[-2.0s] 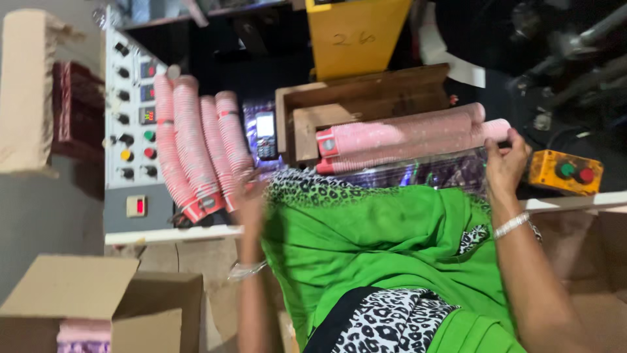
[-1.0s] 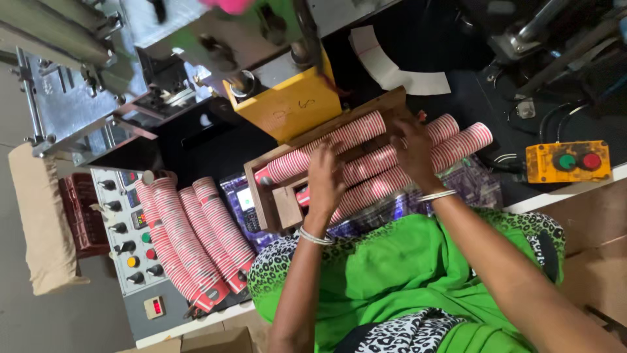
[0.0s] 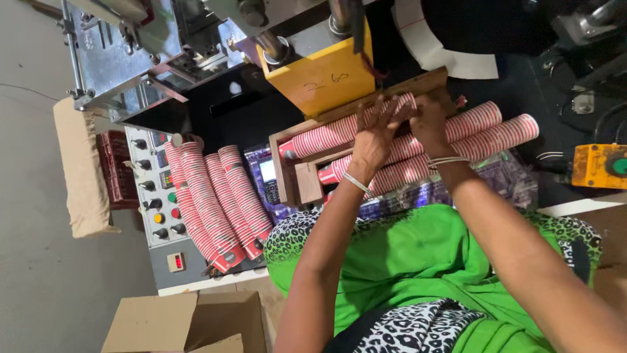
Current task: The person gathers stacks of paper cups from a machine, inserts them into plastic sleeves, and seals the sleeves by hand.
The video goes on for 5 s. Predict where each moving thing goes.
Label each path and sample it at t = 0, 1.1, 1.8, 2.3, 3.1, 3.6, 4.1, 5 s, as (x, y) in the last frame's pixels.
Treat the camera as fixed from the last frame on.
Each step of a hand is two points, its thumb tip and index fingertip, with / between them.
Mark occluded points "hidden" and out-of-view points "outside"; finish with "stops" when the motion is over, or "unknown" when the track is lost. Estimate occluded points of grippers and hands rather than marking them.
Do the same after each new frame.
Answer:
short stack of red paper cups: (404, 105) (489, 97) hidden hidden hidden hidden hidden hidden
clear plastic sleeve with purple print: hidden hidden (426, 202) (427, 214) (422, 220) (420, 213) (421, 223) (346, 196)
left hand: (385, 129)/(405, 104) (398, 257)/(399, 251) (398, 235)/(405, 212) (428, 223)/(417, 195) (420, 229)/(414, 224) (421, 228)/(412, 232) (424, 237)/(414, 237) (290, 167)/(287, 171)
right hand: (414, 112)/(414, 108) (501, 96)/(509, 81) (503, 155)/(532, 137) (451, 227)/(447, 225) (431, 235)/(440, 234) (422, 240)/(426, 229) (431, 231)/(431, 221) (413, 145)/(412, 125)

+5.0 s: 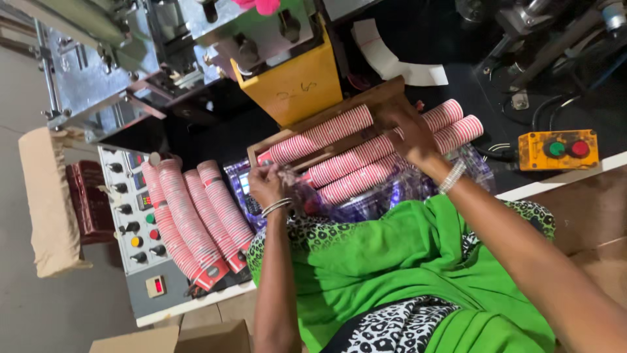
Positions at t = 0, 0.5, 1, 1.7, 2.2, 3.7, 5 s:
stack of red paper cups: (315, 136) (363, 173) (396, 243) (422, 253) (412, 242) (422, 295) (409, 297)
clear plastic sleeve with purple print: (328, 191) (339, 187) (356, 199) (379, 154) (378, 149) (419, 268) (417, 267)
left hand: (273, 164)/(270, 168) (295, 162)/(294, 163) (339, 176)/(337, 174) (372, 155)/(385, 152) (395, 209)/(393, 205) (366, 225)/(370, 219) (409, 250)/(438, 244)
right hand: (387, 133)/(384, 115) (406, 181)/(372, 185) (382, 194)/(356, 202) (417, 202)/(394, 200) (417, 192)/(414, 193) (477, 286)/(472, 259) (496, 235)/(481, 233)

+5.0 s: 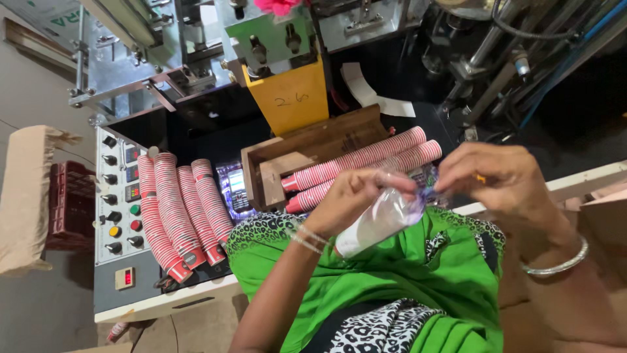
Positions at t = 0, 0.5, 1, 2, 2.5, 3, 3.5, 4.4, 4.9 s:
stack of red paper cups: (377, 222) (371, 233) (359, 225) (177, 320) hidden hidden hidden hidden hidden
stack of red paper cups: (355, 162) (355, 162) (355, 162) (355, 162) (355, 162) (371, 155) (336, 129) (300, 145) (301, 145)
short stack of red paper cups: hidden hidden hidden hidden hidden hidden hidden (399, 118) (311, 167)
clear plastic sleeve with purple print: (387, 214) (374, 226) (359, 221) (170, 321) hidden hidden hidden hidden hidden
left hand: (379, 187)/(403, 193) (375, 209)/(377, 203) (344, 199)/(337, 191) (201, 334)/(204, 317) (288, 212)/(282, 194) (303, 185)/(305, 164) (294, 154)/(283, 128) (335, 145)/(346, 117) (313, 194)/(309, 165)
right hand: (448, 184)/(436, 180) (393, 192)/(393, 186) (342, 254)/(350, 198) (315, 195)/(316, 185) (402, 179)/(403, 169) (424, 131)/(432, 115) (416, 113)/(429, 103) (381, 133)/(392, 110) (358, 91)/(361, 60)

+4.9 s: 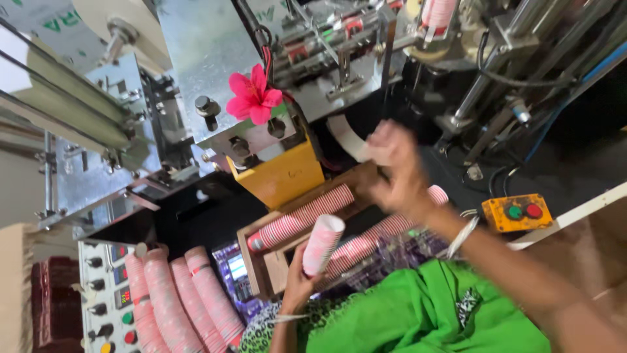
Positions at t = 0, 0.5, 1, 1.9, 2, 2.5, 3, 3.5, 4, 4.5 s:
short stack of red paper cups: (321, 245) (299, 229) (316, 224) hidden hidden hidden hidden hidden hidden hidden
long stack of red paper cups: (438, 15) (429, 2) (413, 82) (390, 198) (395, 202) (391, 215) (394, 245) stops
clear plastic sleeve with purple print: hidden hidden hidden hidden hidden (402, 257) (391, 262) (390, 276) (395, 287) (396, 288)
left hand: (328, 276)/(318, 242) (312, 255)/(293, 228) (310, 245)/(302, 220) (319, 258)/(320, 233) (322, 261)/(317, 234) (324, 267)/(316, 250) (351, 280)/(347, 270) (381, 283)/(370, 278) (397, 282)/(389, 293) (405, 300)/(398, 299)
right hand: (366, 176)/(368, 150) (378, 55)/(414, 6) (354, 126)/(366, 90) (375, 224)/(374, 213) (388, 224)/(387, 223) (436, 189)/(444, 169) (400, 269)/(417, 238) (399, 276)/(401, 268) (403, 295)/(404, 283) (409, 309)/(413, 282)

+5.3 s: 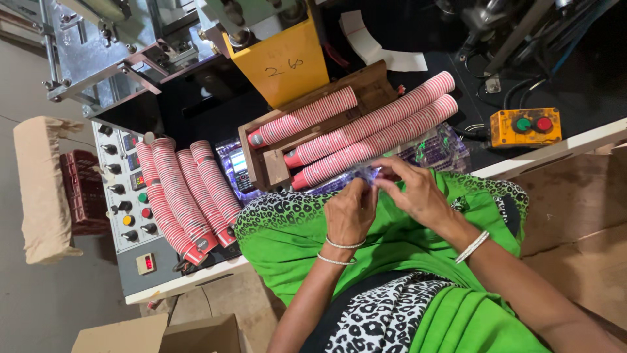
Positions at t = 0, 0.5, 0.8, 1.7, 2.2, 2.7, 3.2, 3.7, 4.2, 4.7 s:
stack of red paper cups: (303, 117) (303, 117) (303, 117) (303, 117) (303, 117) (303, 117) (303, 117) (303, 117) (348, 139) (392, 216)
clear plastic sleeve with purple print: (365, 176) (359, 175) (358, 175) (364, 180) (357, 176) (360, 175) (408, 176) (339, 153) (319, 144) (319, 154)
left hand: (376, 187)/(364, 193) (367, 185)/(357, 191) (367, 186)/(356, 192) (355, 188)/(348, 188) (353, 181)/(349, 179) (347, 188)/(349, 181) (412, 188)/(416, 182) (266, 143)/(260, 146) (273, 122)/(273, 124) (290, 109)/(289, 109)
right hand: (376, 183)/(375, 163) (374, 182)/(371, 167) (373, 184)/(370, 165) (383, 182)/(379, 172) (372, 179)/(366, 169) (370, 179)/(366, 173) (423, 141)/(421, 138) (372, 99)/(369, 82) (382, 159)/(365, 155) (391, 158)/(364, 159)

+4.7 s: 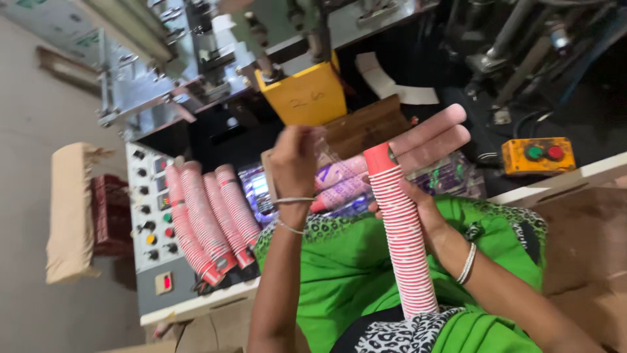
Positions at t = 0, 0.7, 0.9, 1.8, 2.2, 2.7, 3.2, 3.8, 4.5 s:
stack of red paper cups: (402, 230) (393, 246) (406, 236) (390, 175) (439, 290) (451, 236) (497, 57) (407, 225) (400, 221)
clear plastic sleeve with purple print: (335, 172) (379, 169) (381, 160) (388, 172) (432, 279) (449, 242) (485, 66) (409, 212) (399, 217)
left hand: (311, 131)/(309, 131) (353, 162)/(355, 159) (395, 214)/(397, 208) (475, 248)/(471, 239) (380, 246)/(381, 218) (396, 249)/(399, 242) (394, 164)/(402, 188) (414, 214)/(415, 206) (382, 203)/(379, 203)
right hand: (400, 178)/(375, 181) (376, 198)/(364, 188) (405, 194)/(396, 187) (449, 241)/(436, 221) (467, 220)/(456, 203) (478, 236)/(467, 226) (478, 147)/(483, 137) (405, 195)/(393, 169) (385, 248)/(393, 195)

